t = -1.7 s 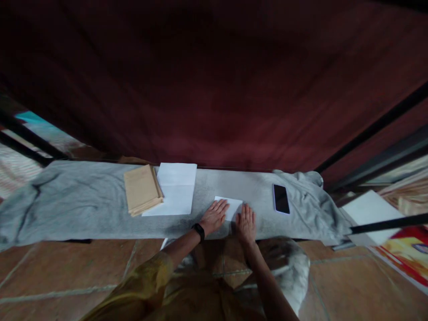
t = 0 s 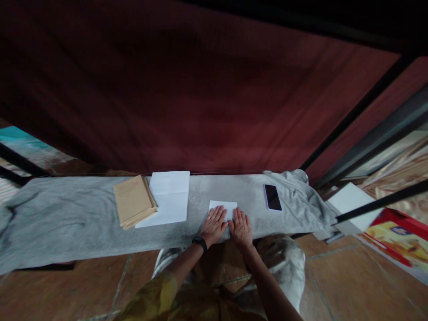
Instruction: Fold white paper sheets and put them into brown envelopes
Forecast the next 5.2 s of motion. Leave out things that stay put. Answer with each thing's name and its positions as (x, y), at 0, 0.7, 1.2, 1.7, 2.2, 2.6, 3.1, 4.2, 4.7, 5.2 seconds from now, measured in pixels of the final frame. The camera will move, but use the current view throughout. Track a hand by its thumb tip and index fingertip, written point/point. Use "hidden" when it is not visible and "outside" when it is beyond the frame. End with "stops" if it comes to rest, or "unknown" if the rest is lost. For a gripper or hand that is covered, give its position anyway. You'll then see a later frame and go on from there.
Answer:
left hand: (226, 224)/(227, 212) (226, 222)/(225, 211) (225, 223)/(224, 211) (219, 217)/(219, 206) (221, 216)/(219, 204) (221, 217)/(222, 207) (221, 217)/(222, 207) (218, 228)/(221, 217) (218, 234)/(223, 221) (218, 233)/(224, 220)
right hand: (232, 222)/(235, 211) (231, 222)/(235, 211) (232, 220)/(235, 210) (225, 215)/(226, 206) (225, 215)/(227, 205) (223, 217)/(224, 207) (227, 217)/(231, 207) (231, 217)/(235, 207) (231, 216)/(235, 206) (238, 210)/(239, 204)

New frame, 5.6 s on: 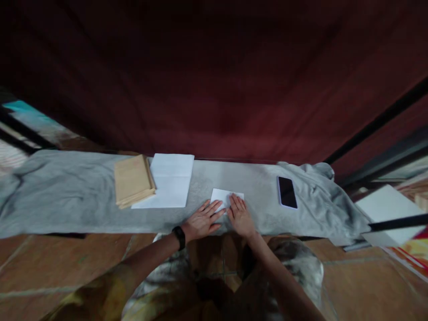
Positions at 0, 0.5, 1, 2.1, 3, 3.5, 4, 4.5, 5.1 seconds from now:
left hand: (219, 227)/(226, 212) (221, 229)/(225, 212) (220, 229)/(223, 211) (217, 207)/(215, 194) (213, 205)/(212, 192) (209, 215)/(221, 208) (217, 197)/(218, 198) (209, 201)/(209, 187) (228, 218)/(228, 203)
right hand: (229, 209)/(231, 198) (229, 208)/(233, 196) (233, 207)/(238, 195) (237, 207)/(241, 197) (239, 208)/(241, 197) (238, 209)/(239, 198) (243, 205)/(238, 201) (239, 200)/(237, 202) (229, 203)/(228, 194)

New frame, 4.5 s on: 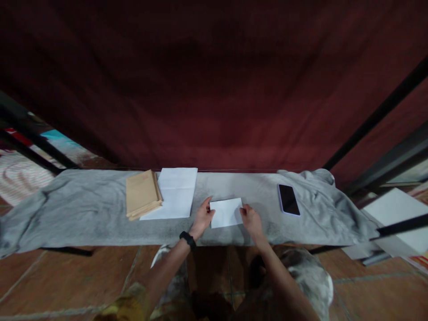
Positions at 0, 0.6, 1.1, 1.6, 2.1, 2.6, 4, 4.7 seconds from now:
left hand: (213, 210)/(213, 197) (232, 227)/(231, 212) (229, 229)/(228, 213) (221, 224)/(218, 210) (228, 216)/(226, 203) (227, 217)/(226, 204) (220, 194)/(216, 196) (216, 210)/(211, 193)
right hand: (242, 208)/(239, 211) (231, 211)/(231, 203) (231, 216)/(231, 205) (235, 216)/(239, 204) (237, 215)/(239, 204) (229, 217)/(231, 205) (225, 222)/(229, 204) (244, 208)/(245, 206)

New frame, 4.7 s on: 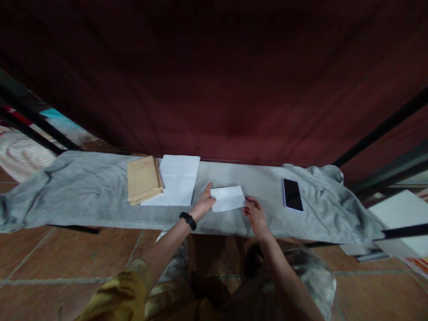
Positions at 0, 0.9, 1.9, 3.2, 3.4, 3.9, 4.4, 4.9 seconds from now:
small folded white paper: (228, 198) (226, 201) (225, 199) (225, 203) (225, 204) (244, 197) (229, 200) (230, 201)
left hand: (217, 200)/(212, 184) (234, 210)/(233, 197) (218, 202)/(217, 190) (217, 194)/(219, 192) (222, 192)/(218, 193) (232, 200)/(228, 196) (217, 196)/(220, 184) (231, 210)/(229, 196)
right hand: (246, 201)/(247, 198) (242, 201)/(241, 197) (231, 205)/(237, 193) (234, 217)/(238, 204) (228, 221)/(234, 204) (245, 202)/(242, 205) (247, 206)/(249, 199) (247, 209)/(243, 203)

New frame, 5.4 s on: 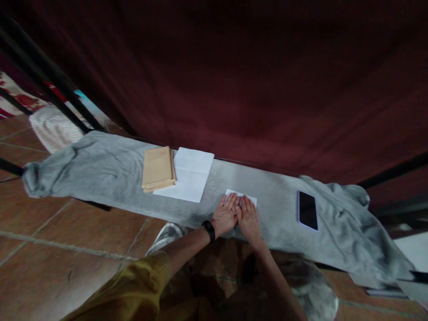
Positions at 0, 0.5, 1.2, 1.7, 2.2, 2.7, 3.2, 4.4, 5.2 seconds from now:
left hand: (239, 214)/(239, 200) (239, 215)/(242, 201) (234, 211)/(237, 198) (234, 209)/(234, 195) (232, 207)/(234, 194) (231, 207)/(229, 193) (226, 210)/(224, 196) (242, 195)/(239, 198) (227, 202)/(225, 187)
right hand: (238, 209)/(239, 199) (238, 210)/(240, 200) (237, 211)/(241, 199) (241, 212)/(249, 200) (248, 212)/(257, 203) (242, 213)/(249, 202) (243, 216)/(252, 203) (233, 223)/(243, 205) (255, 213)/(258, 202)

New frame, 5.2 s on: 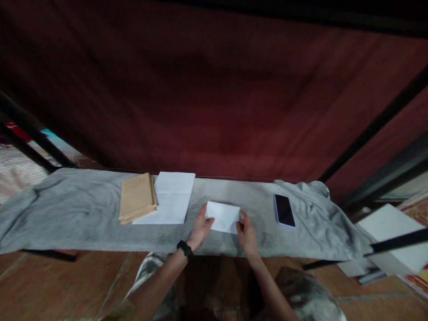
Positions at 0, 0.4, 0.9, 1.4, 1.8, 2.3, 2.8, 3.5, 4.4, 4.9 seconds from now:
small folded white paper: (223, 217) (222, 218) (220, 219) (221, 218) (221, 218) (222, 218) (221, 218) (222, 217) (223, 220) (237, 211)
left hand: (212, 218)/(209, 203) (219, 221)/(219, 211) (231, 228)/(233, 214) (229, 228)/(230, 214) (228, 231)/(227, 216) (216, 225)/(216, 211) (228, 222)/(230, 212) (217, 217)/(216, 205) (218, 210)/(221, 210) (226, 198)/(225, 203)
right hand: (239, 223)/(241, 211) (238, 222)/(235, 215) (234, 222)/(232, 213) (229, 227)/(230, 214) (230, 227)/(231, 215) (228, 227)/(232, 213) (230, 228)/(232, 215) (229, 233)/(234, 218) (224, 239)/(230, 219) (241, 219)/(239, 211)

